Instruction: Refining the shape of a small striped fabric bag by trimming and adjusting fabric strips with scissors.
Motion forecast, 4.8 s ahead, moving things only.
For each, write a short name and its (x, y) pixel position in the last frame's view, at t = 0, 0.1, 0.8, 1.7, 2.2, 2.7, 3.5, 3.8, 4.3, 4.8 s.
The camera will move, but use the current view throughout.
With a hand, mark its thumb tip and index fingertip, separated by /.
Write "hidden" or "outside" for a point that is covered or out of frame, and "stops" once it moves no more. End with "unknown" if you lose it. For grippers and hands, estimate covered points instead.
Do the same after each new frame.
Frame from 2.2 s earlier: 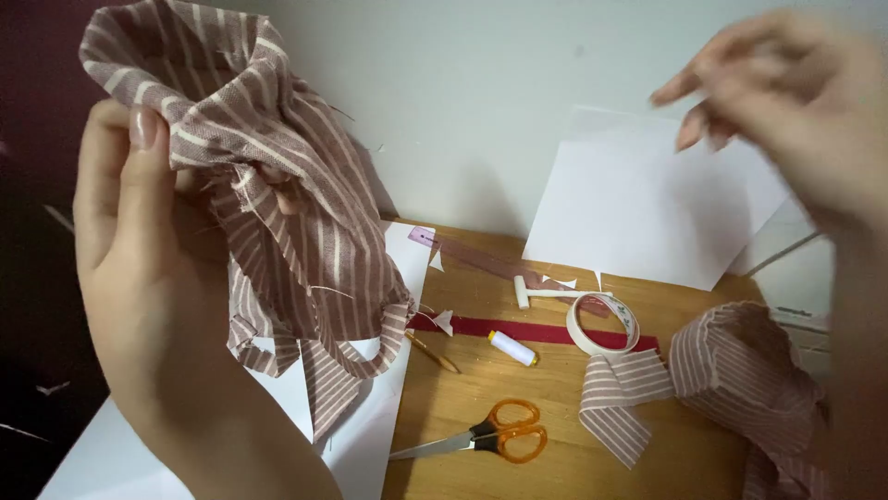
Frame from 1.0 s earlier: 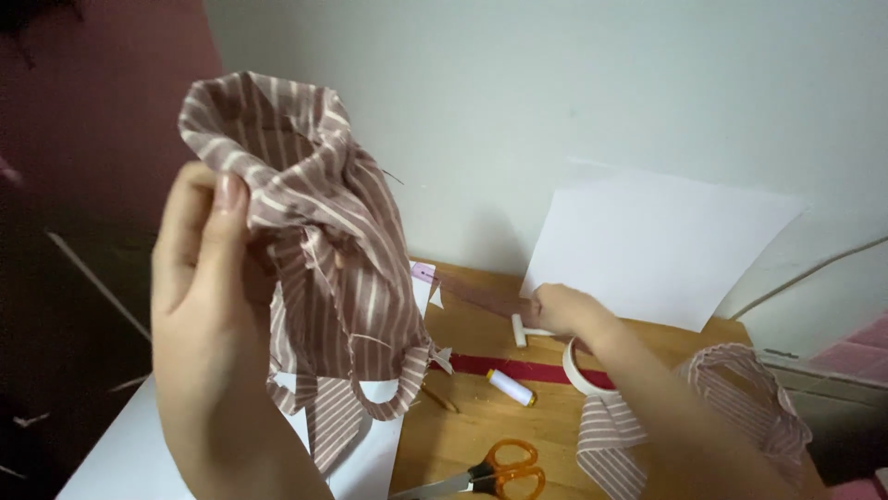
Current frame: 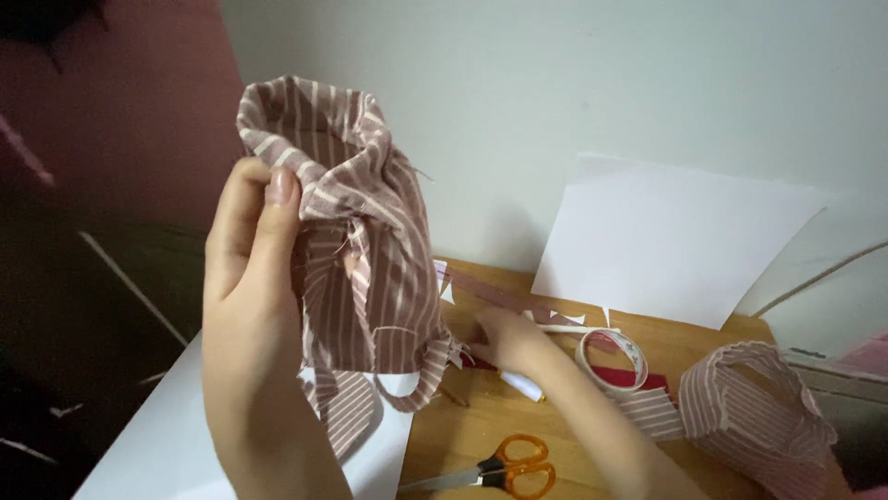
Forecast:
small striped fabric bag with straps: (358, 243) (358, 243) (512, 291) (579, 314) (550, 364) (577, 324) (581, 378) (562, 357) (567, 384) (548, 330)
left hand: (285, 177)/(292, 208) (284, 177)/(295, 202) (496, 228)/(510, 250) (583, 293)/(590, 226) (575, 285)/(590, 211) (577, 316)/(627, 236) (607, 286)/(627, 254) (572, 279)/(595, 221) (557, 252)/(549, 271) (486, 228)/(504, 245)
right hand: (474, 348)/(476, 345) (475, 346)/(479, 347) (607, 353)/(583, 328) (634, 327)/(594, 313) (604, 314)/(582, 286) (639, 338)/(658, 287) (634, 305)/(612, 314) (604, 355)/(587, 326) (679, 296)/(621, 289) (721, 288)/(715, 311)

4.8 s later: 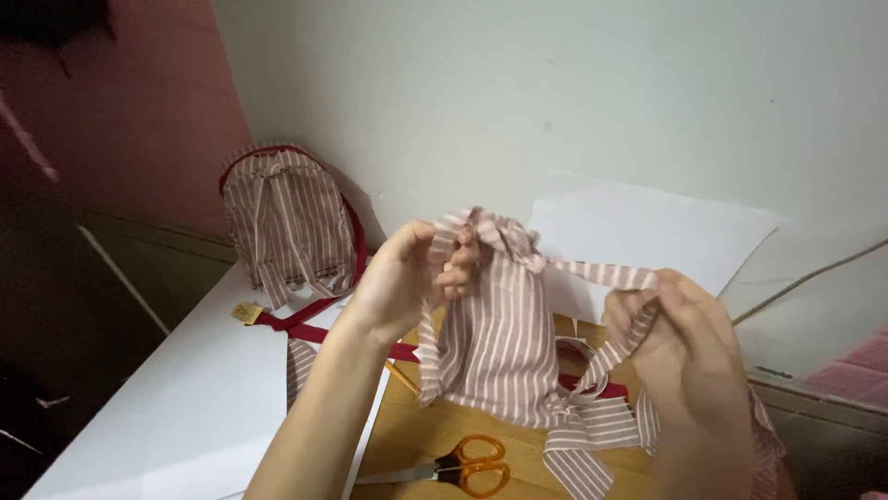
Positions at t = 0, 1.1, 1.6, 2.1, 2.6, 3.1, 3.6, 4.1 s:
small striped fabric bag with straps: (497, 326) (534, 381) (531, 359) (539, 369) (536, 374) (538, 368) (525, 368) (522, 364)
left hand: (443, 229)/(458, 245) (507, 261)/(535, 248) (541, 282)/(555, 257) (555, 303)/(558, 277) (551, 305)/(578, 269) (542, 270)/(556, 272) (528, 262)/(545, 264) (544, 279)/(559, 260)
right hand: (656, 293)/(650, 314) (606, 294)/(568, 261) (564, 296)/(544, 271) (567, 322)/(574, 258) (565, 313)/(574, 291) (555, 287)/(568, 283) (565, 279)/(575, 277) (563, 299)/(574, 293)

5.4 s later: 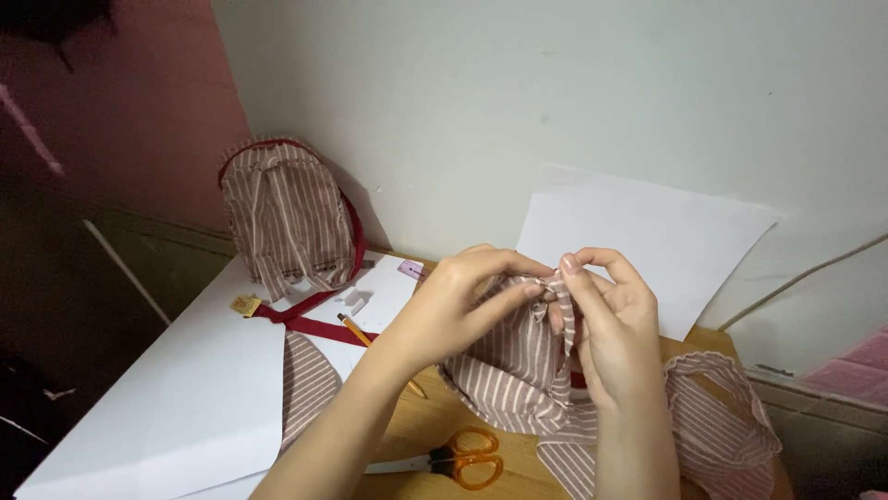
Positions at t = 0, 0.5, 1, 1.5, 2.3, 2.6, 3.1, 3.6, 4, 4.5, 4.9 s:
small striped fabric bag with straps: (513, 354) (506, 361) (502, 360) (497, 360) (491, 371) (492, 374) (485, 364) (484, 368) (486, 371) (487, 357) (495, 362)
left hand: (540, 291)/(551, 272) (539, 289)/(545, 271) (534, 286)/(540, 279) (526, 289)/(535, 275) (470, 356)/(470, 347) (459, 351)/(461, 343) (447, 332)/(448, 328) (452, 336)/(458, 328) (473, 370)/(477, 337) (429, 316)/(421, 298) (424, 303)/(438, 315)
right hand: (567, 264)/(571, 264) (564, 266)/(564, 269) (564, 266)/(561, 271) (558, 268)/(555, 274) (517, 361)/(523, 354) (528, 359)/(534, 353) (546, 358)/(551, 352) (558, 347)/(532, 347) (507, 368)/(502, 366) (557, 359)/(564, 340) (576, 348)/(580, 340)

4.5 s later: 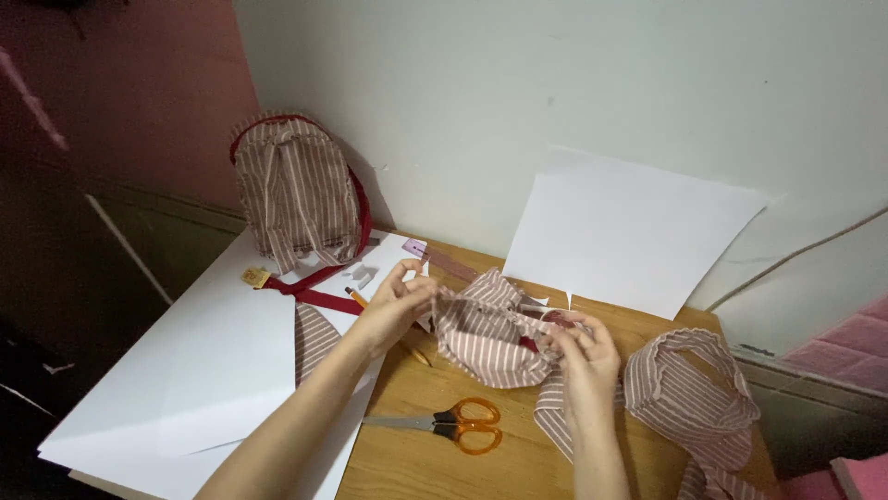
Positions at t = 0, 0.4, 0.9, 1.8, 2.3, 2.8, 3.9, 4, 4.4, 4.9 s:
small striped fabric bag with straps: (490, 331) (497, 335) (494, 345) (457, 325) (456, 326) (468, 302) (470, 316) stops
left hand: (434, 291)/(427, 274) (430, 278)/(443, 290) (435, 282)/(451, 291) (444, 321)/(443, 298) (435, 327)/(430, 333) (442, 240)/(451, 244) (431, 271)/(435, 282) (438, 277)/(449, 274) (472, 302)/(488, 283) (486, 311)/(486, 335)
right hand: (556, 333)/(563, 316) (575, 322)/(578, 315) (550, 332)/(538, 333) (508, 322)/(508, 319) (489, 298)/(488, 304) (544, 242)/(529, 232) (564, 306)/(554, 306) (557, 307)/(547, 306) (506, 323)/(497, 298) (488, 329)/(495, 299)

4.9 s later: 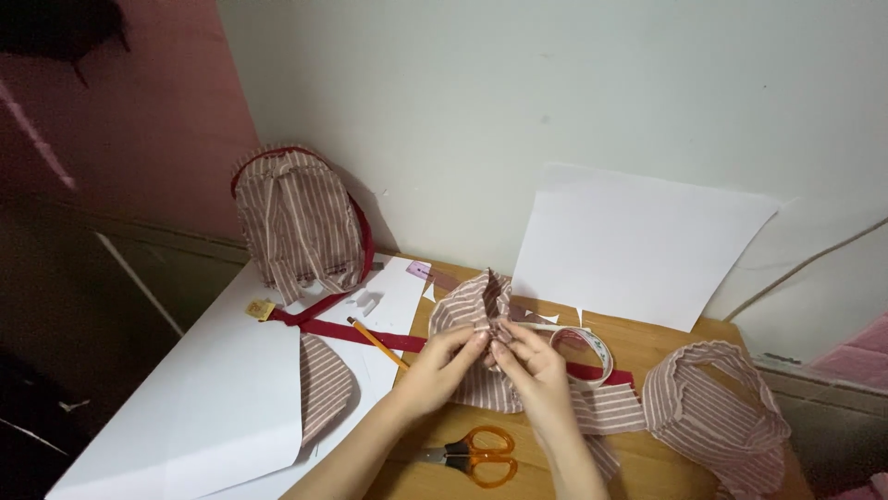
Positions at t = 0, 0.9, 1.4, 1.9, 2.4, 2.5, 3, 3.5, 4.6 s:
left hand: (487, 338)/(489, 362) (480, 329)/(480, 340) (488, 339)/(491, 353) (502, 374)/(510, 361) (489, 348)/(497, 346) (487, 349)/(482, 340) (491, 364)/(480, 344) (485, 354)/(484, 346) (438, 307)/(440, 311)
right hand: (492, 355)/(499, 322) (499, 357)/(496, 339) (496, 356)/(495, 339) (501, 344)/(495, 336) (499, 348)/(489, 338) (500, 348)/(492, 339) (505, 346)/(497, 342) (505, 342)/(498, 334) (542, 332)/(535, 326)

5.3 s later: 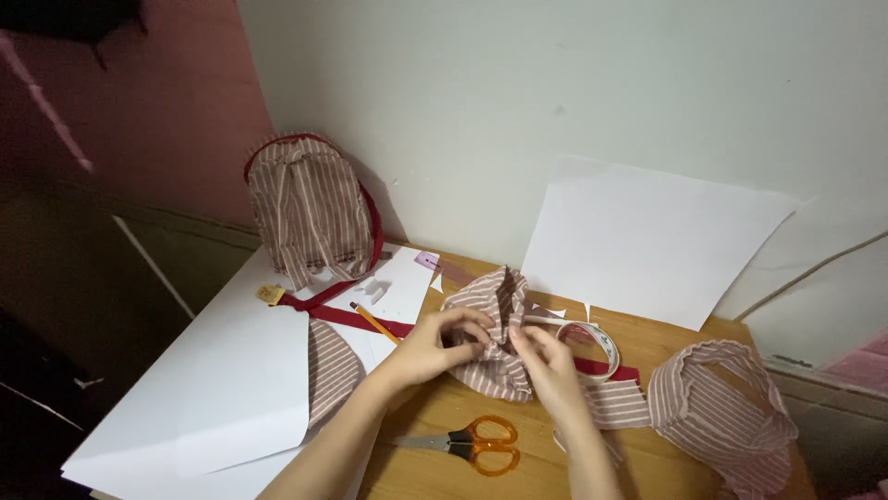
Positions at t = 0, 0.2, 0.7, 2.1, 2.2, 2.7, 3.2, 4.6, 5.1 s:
small striped fabric bag with straps: (490, 333) (492, 332) (489, 330) (461, 303) (461, 302) (465, 312) (477, 309) (496, 295) (501, 308)
left hand: (480, 351)/(493, 327) (471, 351)/(495, 313) (478, 366)/(505, 294) (445, 289)/(456, 287) (442, 283)/(453, 275) (453, 299)/(466, 293) (488, 339)/(498, 337) (445, 290)/(470, 283) (453, 317)/(458, 314)
right hand: (509, 334)/(506, 333) (518, 338)/(510, 338) (515, 343)/(522, 325) (504, 351)/(517, 326) (510, 353)/(523, 326) (541, 334)/(518, 331) (497, 344)/(497, 335) (564, 326)/(550, 337) (567, 321)/(541, 312)

